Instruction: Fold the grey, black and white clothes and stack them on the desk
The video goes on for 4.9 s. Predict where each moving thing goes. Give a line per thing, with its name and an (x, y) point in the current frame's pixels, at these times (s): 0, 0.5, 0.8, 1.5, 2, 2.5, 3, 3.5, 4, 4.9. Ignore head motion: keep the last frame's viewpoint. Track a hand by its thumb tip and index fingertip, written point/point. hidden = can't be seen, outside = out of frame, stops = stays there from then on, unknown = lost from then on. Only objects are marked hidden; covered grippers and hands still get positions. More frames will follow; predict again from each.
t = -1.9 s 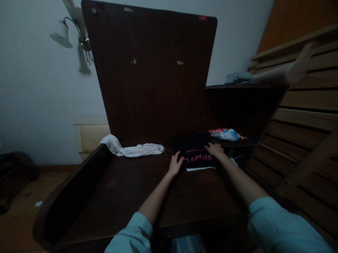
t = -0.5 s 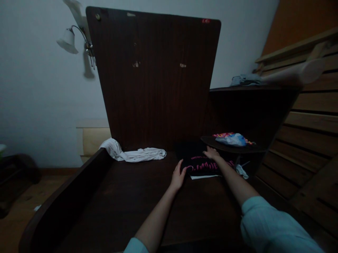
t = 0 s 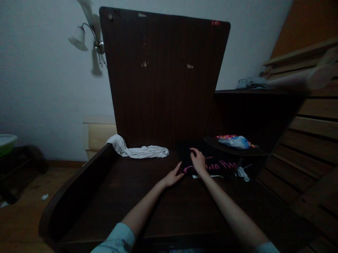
white T-shirt: (137, 151) (137, 151) (138, 151) (145, 164) (154, 183) (161, 194) (154, 189) (153, 190) (154, 208) (161, 211)
left hand: (183, 175)/(183, 163) (142, 163)/(145, 155) (140, 161)/(141, 159) (155, 163)/(156, 162) (152, 171)/(145, 181) (148, 170)/(149, 160) (136, 162)/(135, 154) (141, 161)/(137, 155) (143, 170)/(142, 170) (148, 177)/(147, 179)
right hand: (192, 152)/(189, 149) (173, 173)/(166, 171) (173, 173)/(167, 171) (170, 175)/(167, 172) (171, 173)/(167, 170) (169, 174)/(167, 173) (177, 167)/(173, 166) (163, 178)/(162, 177) (171, 172)/(170, 166) (168, 177)/(168, 174)

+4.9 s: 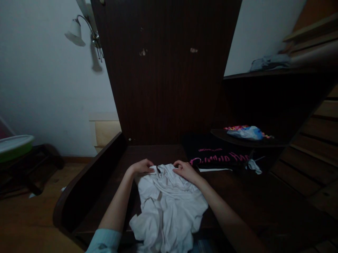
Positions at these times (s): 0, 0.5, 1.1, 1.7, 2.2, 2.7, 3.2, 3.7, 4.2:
white T-shirt: (167, 205) (170, 200) (166, 195) (166, 197) (166, 198) (166, 199) (166, 199) (166, 197) (168, 189)
left hand: (154, 171)/(153, 173) (149, 160)/(152, 160) (149, 162)/(145, 156) (144, 169)/(144, 165) (140, 165)/(141, 166) (150, 164)/(146, 168) (144, 167)/(143, 166) (141, 157)/(141, 159) (139, 147)/(139, 148)
right hand: (174, 171)/(173, 169) (179, 164)/(178, 163) (194, 152)/(191, 150) (194, 152)/(192, 151) (189, 155)/(187, 152) (188, 155)/(185, 154) (188, 154)/(187, 155) (191, 152)/(189, 153) (211, 147)/(210, 149)

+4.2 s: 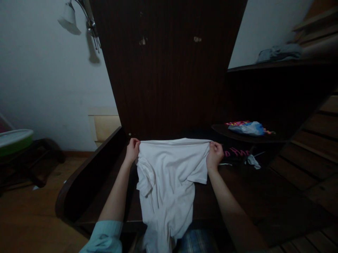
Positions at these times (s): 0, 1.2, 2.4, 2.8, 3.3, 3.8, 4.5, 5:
white T-shirt: (168, 183) (173, 186) (166, 201) (165, 202) (160, 196) (159, 197) (160, 194) (161, 195)
left hand: (139, 142)/(139, 142) (109, 132)/(113, 130) (149, 175)/(147, 169) (141, 172)/(141, 171) (136, 161)/(131, 161) (136, 162)/(134, 159) (135, 162)/(135, 159) (141, 163)/(137, 158)
right hand: (212, 142)/(211, 144) (262, 114)/(260, 114) (176, 179)/(173, 166) (176, 181)/(173, 173) (175, 164)/(178, 155) (179, 156)/(178, 152) (181, 156)/(180, 153) (170, 168)/(173, 159)

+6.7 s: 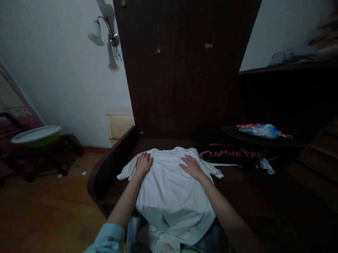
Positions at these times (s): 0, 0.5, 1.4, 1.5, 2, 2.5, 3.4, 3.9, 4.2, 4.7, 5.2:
left hand: (152, 158)/(150, 155) (152, 159)/(150, 155) (134, 164)/(131, 166) (133, 160)/(132, 162) (136, 157)/(135, 159) (151, 180)/(149, 174) (145, 185)/(150, 185) (144, 184)/(148, 184) (143, 183)/(146, 181) (143, 184)/(153, 177) (141, 182)/(149, 176)
right hand: (180, 165)/(181, 158) (180, 165)/(181, 159) (164, 170)/(165, 161) (148, 192)/(148, 174) unknown

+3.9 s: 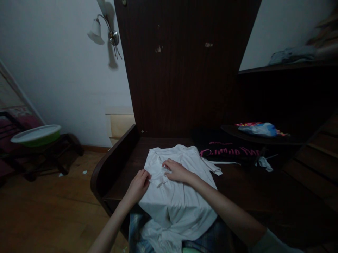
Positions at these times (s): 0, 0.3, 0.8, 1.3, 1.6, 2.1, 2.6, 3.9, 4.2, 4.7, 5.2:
left hand: (146, 182)/(150, 181) (145, 181)/(148, 178) (144, 182)/(154, 174) (143, 180)/(150, 173) (133, 179)/(139, 173) (134, 180)/(137, 178) (138, 177)/(141, 172) (126, 175)/(121, 178) (130, 181)/(124, 179) (127, 184)/(127, 183) (128, 182)/(126, 178)
right hand: (167, 175)/(162, 168) (170, 162)/(164, 161) (173, 164)/(171, 160) (171, 162)/(173, 163) (170, 164)/(173, 163) (151, 156)/(150, 157) (159, 154)/(159, 146) (226, 173)/(228, 174) (229, 191)/(224, 185) (228, 193)/(229, 189) (222, 190)/(220, 182)

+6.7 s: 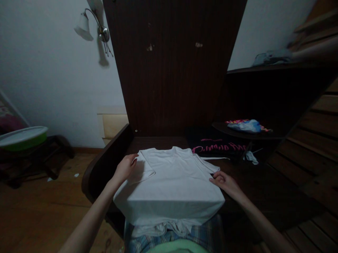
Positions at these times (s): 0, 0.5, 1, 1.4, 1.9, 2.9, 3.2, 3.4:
white T-shirt: (168, 188) (165, 187) (159, 187) stops
left hand: (136, 160)/(139, 158) (141, 161)/(140, 155) (171, 154)/(172, 155) (179, 159)/(177, 153) unknown
right hand: (210, 180)/(214, 179) (210, 173)/(213, 168) (205, 162)/(203, 166) (210, 148)/(207, 153) (186, 166)/(182, 167) (200, 175)/(193, 172) stops

